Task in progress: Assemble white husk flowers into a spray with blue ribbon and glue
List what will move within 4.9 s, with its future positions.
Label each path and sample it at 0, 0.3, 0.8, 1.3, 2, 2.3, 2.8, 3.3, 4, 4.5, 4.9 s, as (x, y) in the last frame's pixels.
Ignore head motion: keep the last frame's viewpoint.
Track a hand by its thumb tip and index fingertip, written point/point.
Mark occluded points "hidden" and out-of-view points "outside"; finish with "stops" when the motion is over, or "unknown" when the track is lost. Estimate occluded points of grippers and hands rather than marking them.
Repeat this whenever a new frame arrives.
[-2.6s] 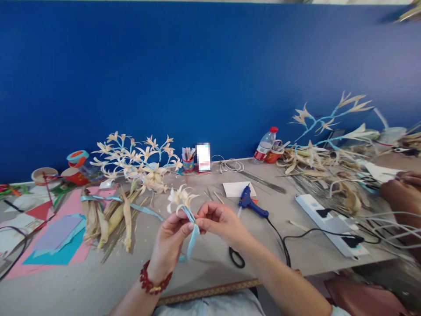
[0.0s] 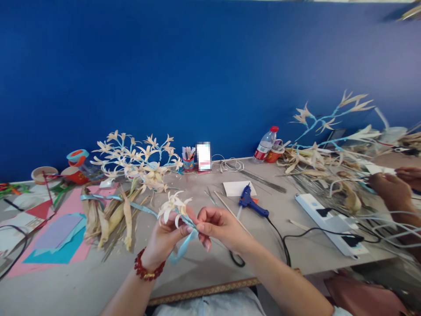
blue hot glue gun: (250, 202) (250, 202) (250, 202) (248, 198) (251, 196) (261, 187) (259, 241) (245, 242) (246, 245) stops
left hand: (192, 227)/(194, 221) (193, 227)/(192, 225) (194, 227)/(193, 223) (191, 221)/(191, 221) (195, 221)/(193, 222) (195, 222)/(193, 223) (197, 220)/(195, 221) (197, 223)/(194, 222) stops
right hand: (198, 224)/(202, 229) (198, 226)/(202, 230) (201, 224)/(204, 229) (255, 204)/(254, 195) (256, 202)/(253, 195) (264, 194)/(261, 188) (249, 255)/(243, 250) (238, 252)/(237, 252) (240, 251)/(241, 253) (242, 252)/(244, 255) (243, 253)/(246, 256)

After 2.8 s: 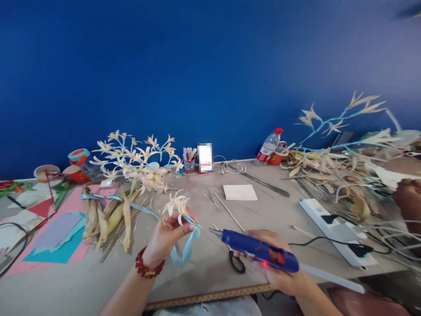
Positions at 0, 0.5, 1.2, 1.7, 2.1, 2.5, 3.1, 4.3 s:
white husk flower sprig: (178, 207) (177, 210) (176, 211) (174, 211) (174, 210) (174, 210) (175, 208) (179, 216)
light blue ribbon: (185, 252) (185, 255) (183, 256) (183, 256) (181, 255) (179, 253) (178, 252) (197, 253)
blue hot glue gun: (260, 251) (245, 252) (246, 255) (246, 257) (245, 257) (246, 257) (251, 209) (254, 210)
right hand: (249, 264)/(242, 259) (237, 261)/(237, 261) (240, 260)/(240, 261) (241, 261)/(244, 264) (242, 263)/(246, 266) (243, 262)/(245, 265) (251, 215)/(252, 212) (212, 247)/(203, 246)

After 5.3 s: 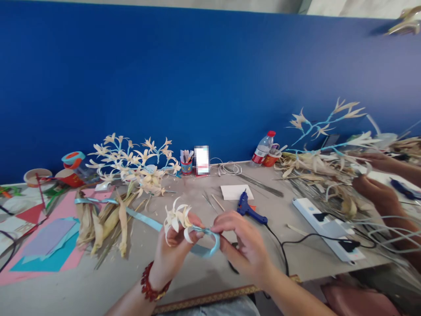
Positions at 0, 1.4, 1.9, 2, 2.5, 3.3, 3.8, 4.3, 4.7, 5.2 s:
white husk flower sprig: (179, 219) (180, 227) (181, 228) (182, 228) (184, 225) (187, 223) (186, 221) (188, 220) (189, 221) (186, 218)
light blue ribbon: (210, 248) (215, 252) (215, 243) (214, 247) (219, 252) (218, 247) (216, 248) (212, 257) (212, 268) (210, 262)
left hand: (200, 230)/(199, 228) (203, 240)/(206, 239) (206, 245)/(207, 245) (205, 243)/(207, 244) (207, 244)/(210, 246) (208, 242)/(208, 240) (207, 246)/(207, 244) unknown
right hand: (218, 236)/(214, 232) (215, 231)/(216, 233) (217, 238)/(211, 233) (218, 245)/(211, 238) (218, 247)/(218, 245) (218, 240)/(220, 240) (215, 241)/(217, 241) (209, 245)/(204, 239) (208, 247)/(203, 247) (203, 245)/(203, 252)

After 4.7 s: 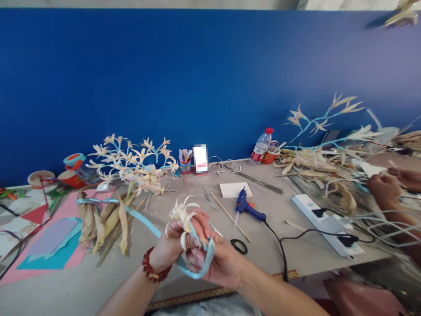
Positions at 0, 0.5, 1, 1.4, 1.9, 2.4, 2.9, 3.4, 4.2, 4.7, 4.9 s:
white husk flower sprig: (185, 218) (183, 215) (161, 203) (141, 195) (121, 200) (142, 199) (106, 208) (156, 210) (165, 216) (167, 213) (165, 212)
light blue ribbon: (207, 262) (205, 257) (204, 250) (184, 231) (190, 218) (195, 273) (195, 212) (187, 223) (189, 240) (190, 238) (192, 236)
left hand: (202, 240)/(198, 241) (202, 235)/(198, 237) (181, 220)/(182, 226) (160, 209)/(162, 210) (143, 209)/(146, 208) (163, 210)/(163, 208) (132, 214)/(131, 210) (178, 221)/(178, 218) (189, 217)/(187, 215) stops
right hand: (203, 242)/(199, 242) (198, 240)/(199, 247) (226, 226)/(197, 240) (206, 249)/(200, 214) (215, 220)/(215, 208) (212, 218)/(202, 214) (223, 227)/(218, 226) (188, 243)/(188, 222) (201, 235)/(196, 234) (197, 230)/(190, 224) (199, 236)/(190, 229)

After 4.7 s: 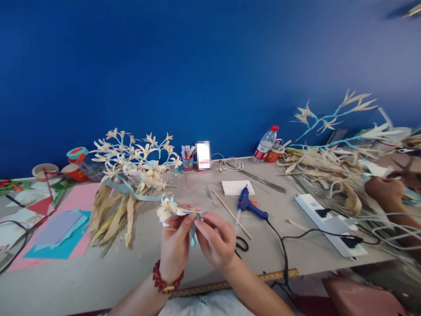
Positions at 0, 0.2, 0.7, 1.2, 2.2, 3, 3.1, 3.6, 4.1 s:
white husk flower sprig: (170, 209) (167, 208) (167, 214) (170, 214) (177, 213) (177, 208) (176, 205) (177, 198) (173, 208)
light blue ribbon: (193, 234) (194, 232) (199, 237) (201, 237) (217, 244) (210, 251) (211, 244) (206, 242) (214, 243)
left hand: (194, 214)/(191, 210) (192, 214)/(190, 210) (191, 217)/(191, 215) (193, 220)/(193, 218) (197, 229)/(197, 232) (190, 232)/(193, 230) (193, 226)/(194, 217) (193, 221)/(193, 215) (192, 229)/(193, 231)
right hand: (200, 227)/(193, 220) (201, 233)/(193, 226) (209, 232)/(199, 233) (209, 236)/(198, 228) (209, 228)/(212, 226) (197, 233)/(203, 230) (200, 229)/(208, 227) (206, 227)/(204, 228) (203, 231)/(208, 230)

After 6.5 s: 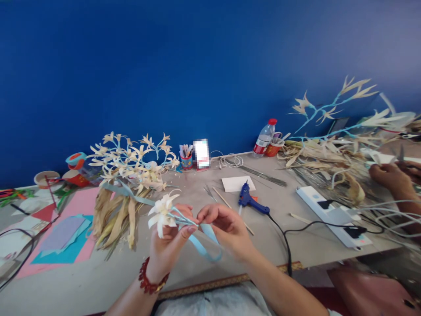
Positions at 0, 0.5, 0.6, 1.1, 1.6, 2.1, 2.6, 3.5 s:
light blue ribbon: (210, 237) (200, 237) (203, 238) (208, 238) (209, 242) (206, 241) (209, 237) (196, 227)
left hand: (193, 223)/(195, 222) (192, 219)/(192, 217) (192, 222)/(193, 220) (191, 229)/(196, 229) (188, 230)/(194, 232) (193, 224)/(192, 221) (192, 224)/(194, 227) unknown
right hand: (206, 228)/(208, 229) (207, 227)/(199, 231) (206, 225)/(202, 228) (203, 229)/(204, 229) (201, 230)/(198, 233) (200, 225)/(200, 228) (203, 224)/(203, 228) (202, 236)/(202, 238)

